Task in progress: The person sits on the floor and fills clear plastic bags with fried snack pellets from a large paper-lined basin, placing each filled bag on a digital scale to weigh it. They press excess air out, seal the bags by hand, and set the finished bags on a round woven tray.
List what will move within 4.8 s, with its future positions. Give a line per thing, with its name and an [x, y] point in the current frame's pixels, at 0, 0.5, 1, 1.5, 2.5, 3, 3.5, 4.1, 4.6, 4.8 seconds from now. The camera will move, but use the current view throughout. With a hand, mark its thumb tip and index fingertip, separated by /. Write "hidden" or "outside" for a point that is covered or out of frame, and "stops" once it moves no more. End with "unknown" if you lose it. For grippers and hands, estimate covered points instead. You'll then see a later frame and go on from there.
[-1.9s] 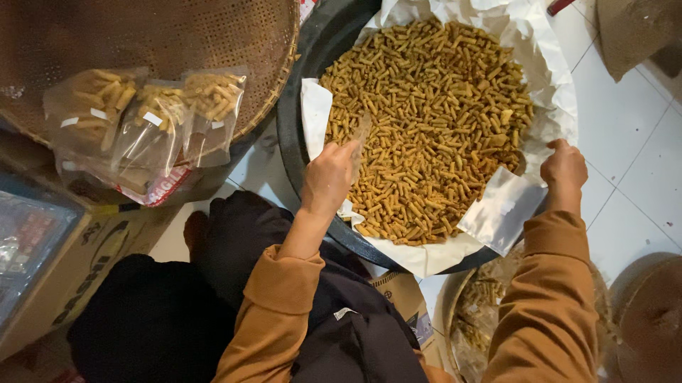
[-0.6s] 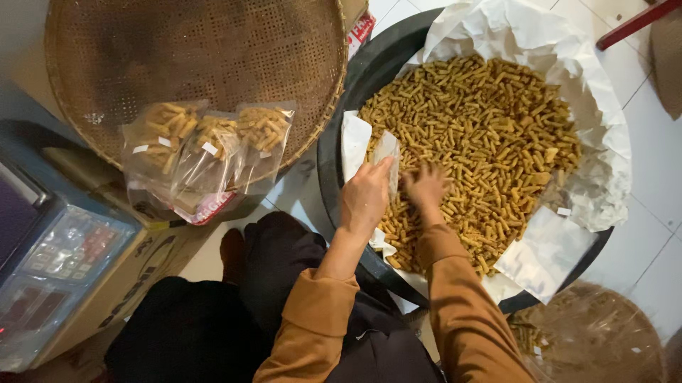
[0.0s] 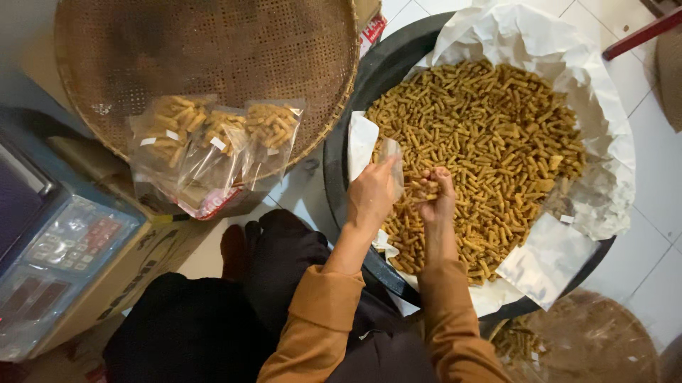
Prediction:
clear plastic snack bag: [391, 165] [392, 170] [409, 176] [398, 156] [416, 180] [415, 177] [399, 157] [393, 163] [398, 167] [408, 170]
left hand: [388, 174]/[394, 156] [396, 175]/[402, 164] [398, 165]/[397, 152] [384, 150]/[385, 132] [396, 176]/[413, 152] [393, 174]/[410, 155] [380, 155]/[384, 131] [375, 157]/[382, 135] [380, 165]/[388, 142] [387, 168]/[397, 146]
right hand: [437, 165]/[435, 162] [453, 175]/[442, 168] [506, 148]/[495, 153] [375, 143]/[387, 126] [486, 159]/[473, 148] [482, 151]/[475, 149] [379, 163]/[400, 152] [380, 219]/[387, 208] [469, 162]/[451, 173] [498, 145]/[474, 149]

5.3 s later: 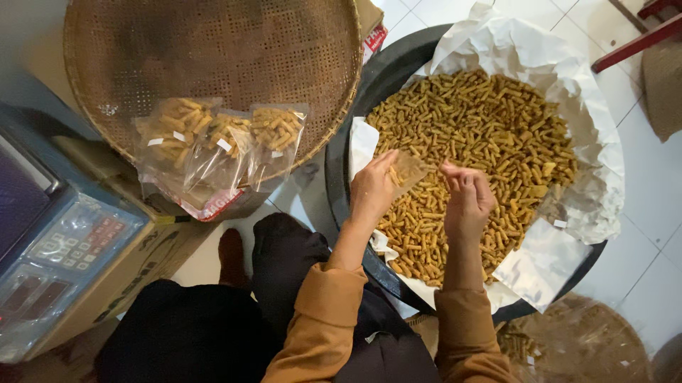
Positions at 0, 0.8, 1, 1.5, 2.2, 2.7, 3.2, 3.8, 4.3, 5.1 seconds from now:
clear plastic snack bag: [405, 172] [211, 114] [224, 118] [239, 115] stops
clear plastic snack bag: hidden hidden hidden hidden [423, 182] [416, 202] [404, 208] [422, 196] stops
left hand: [385, 171]/[395, 148] [211, 135]/[186, 110] [210, 145]/[197, 124] [387, 183]/[386, 172] [408, 180]/[385, 157] [404, 175]/[409, 170] [416, 175]/[389, 188] [426, 192]/[405, 185] [436, 207]/[419, 194] [436, 213]/[431, 200]
right hand: [466, 177]/[452, 173] [476, 212]/[475, 214] [532, 213]/[539, 217] [556, 230]/[587, 225] [451, 213]/[449, 204] [432, 221]/[427, 217] [427, 214]/[425, 205] [429, 205]/[439, 192] [431, 206]/[436, 197] [436, 212]/[441, 205]

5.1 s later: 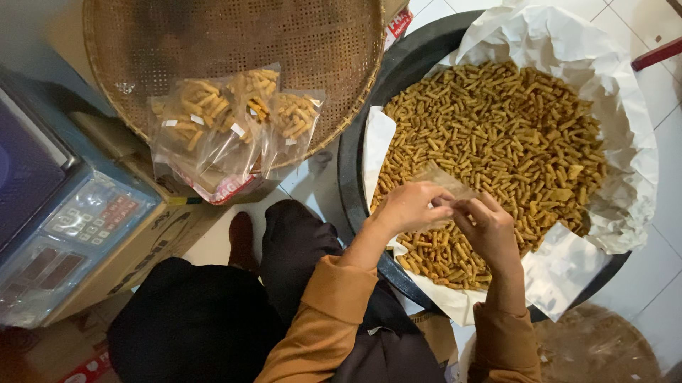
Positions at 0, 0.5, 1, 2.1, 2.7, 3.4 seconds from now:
clear plastic snack bag: [442, 189] [432, 192] [420, 146] [410, 138] [414, 157] [417, 165]
left hand: [452, 212]/[448, 198] [420, 180]/[422, 168] [399, 144]/[396, 128] [393, 147]/[403, 135] [405, 157]/[409, 138] [410, 168]/[419, 148]
right hand: [452, 212]/[458, 205] [434, 222]/[436, 206] [476, 118]/[490, 113] [395, 205]/[398, 190] [442, 177]/[439, 177] [477, 152]/[467, 150]

